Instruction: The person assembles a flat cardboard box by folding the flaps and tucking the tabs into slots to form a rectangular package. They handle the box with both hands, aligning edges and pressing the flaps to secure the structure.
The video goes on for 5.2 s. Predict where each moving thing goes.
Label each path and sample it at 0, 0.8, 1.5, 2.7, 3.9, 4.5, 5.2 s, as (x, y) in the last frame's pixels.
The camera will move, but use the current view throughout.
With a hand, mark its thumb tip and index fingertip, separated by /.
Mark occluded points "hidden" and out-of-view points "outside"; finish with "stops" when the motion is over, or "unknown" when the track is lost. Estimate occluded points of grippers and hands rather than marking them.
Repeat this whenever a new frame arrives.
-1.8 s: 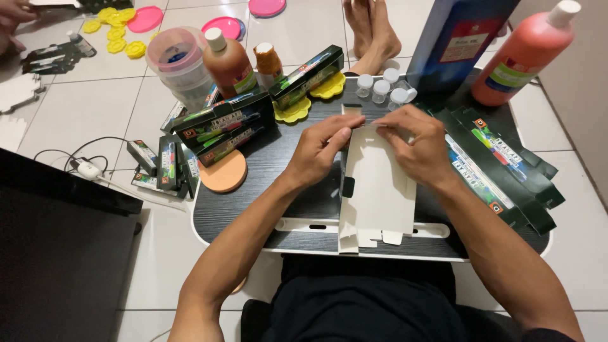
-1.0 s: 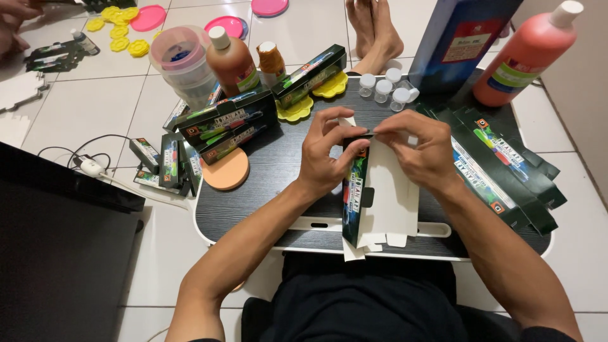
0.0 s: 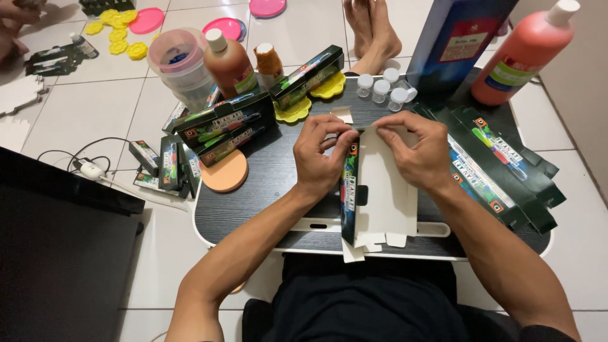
dark green printed cardboard box: (374, 188) (377, 188) (390, 194) (365, 212) (380, 212) (384, 151) (378, 134)
left hand: (354, 131)/(349, 125) (358, 139)/(348, 110) (370, 143)/(372, 133) (360, 141)/(361, 142) (365, 150)/(364, 139) (344, 150)/(343, 122) (370, 219)/(350, 144)
right hand: (380, 125)/(375, 126) (377, 127)/(375, 125) (387, 115)/(388, 110) (369, 147)/(368, 144) (370, 147)/(367, 146) (405, 110)/(411, 94) (382, 114)/(397, 91)

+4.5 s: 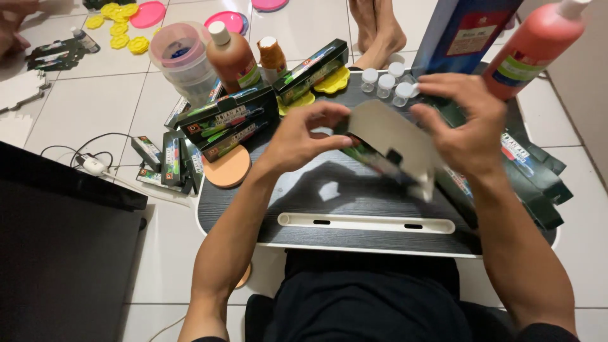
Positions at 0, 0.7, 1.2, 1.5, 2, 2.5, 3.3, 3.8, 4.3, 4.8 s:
dark green printed cardboard box: (391, 147) (384, 129) (380, 160) (381, 166) (380, 169) (391, 168) (393, 173) (403, 139) (374, 110) (377, 89)
left hand: (351, 146)/(350, 117) (377, 216)/(357, 140) (362, 103)/(364, 90) (356, 107)/(370, 103) (363, 113)/(372, 110) (371, 115)/(367, 102) (382, 135)/(376, 113) (370, 120)/(371, 103) (366, 125)/(365, 116) (373, 134)/(380, 133)
right hand: (413, 105)/(420, 89) (389, 109)/(404, 86) (394, 110)/(391, 101) (392, 111)/(389, 102) (391, 112)/(387, 104) (390, 121)/(394, 111) (391, 124)/(391, 128) (424, 117)/(408, 105) (399, 132)/(398, 136) (390, 127)/(396, 119)

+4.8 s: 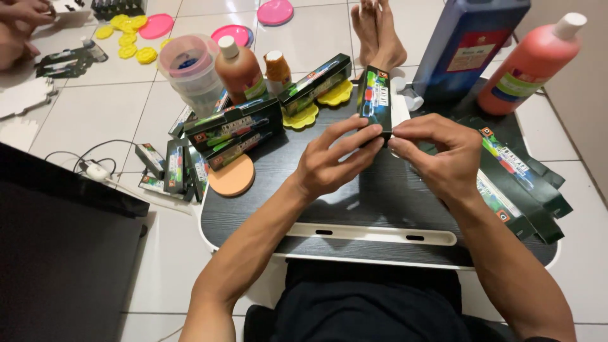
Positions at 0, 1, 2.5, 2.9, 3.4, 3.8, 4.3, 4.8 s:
dark green printed cardboard box: (378, 103) (375, 95) (347, 153) (348, 152) (348, 153) (352, 151) (357, 154) (358, 154)
left hand: (374, 146)/(381, 145) (376, 155)/(380, 153) (300, 147)/(299, 142) (303, 148)/(300, 138) (312, 138)/(310, 131) (320, 156)/(315, 136) (328, 166)/(324, 144) (328, 160)/(328, 146)
right hand: (390, 139)/(396, 131) (381, 145)/(384, 140) (393, 154)/(395, 146) (392, 150)/(398, 135) (389, 144)/(391, 133) (398, 149)/(390, 139) (382, 154)/(395, 137) (380, 154)/(395, 136)

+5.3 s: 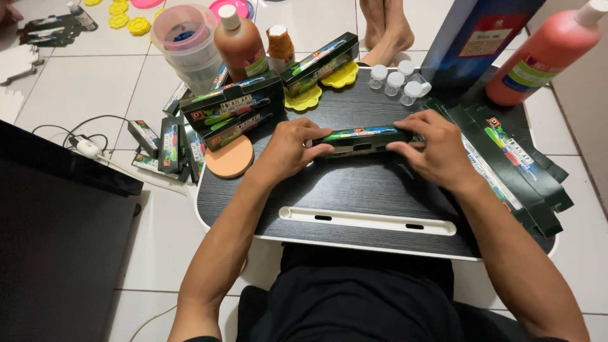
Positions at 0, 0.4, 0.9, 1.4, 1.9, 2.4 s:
dark green printed cardboard box: (361, 142) (360, 142) (360, 144) (360, 143) (333, 61) (125, 116)
left hand: (330, 148)/(332, 131) (326, 148)/(333, 132) (324, 149)/(331, 132) (324, 161)/(329, 132) (287, 111)/(279, 79) (124, 147)/(124, 157)
right hand: (388, 145)/(395, 124) (399, 142)/(393, 130) (400, 146)/(394, 136) (402, 144)/(397, 127) (408, 131)/(411, 115) (392, 142)/(393, 133)

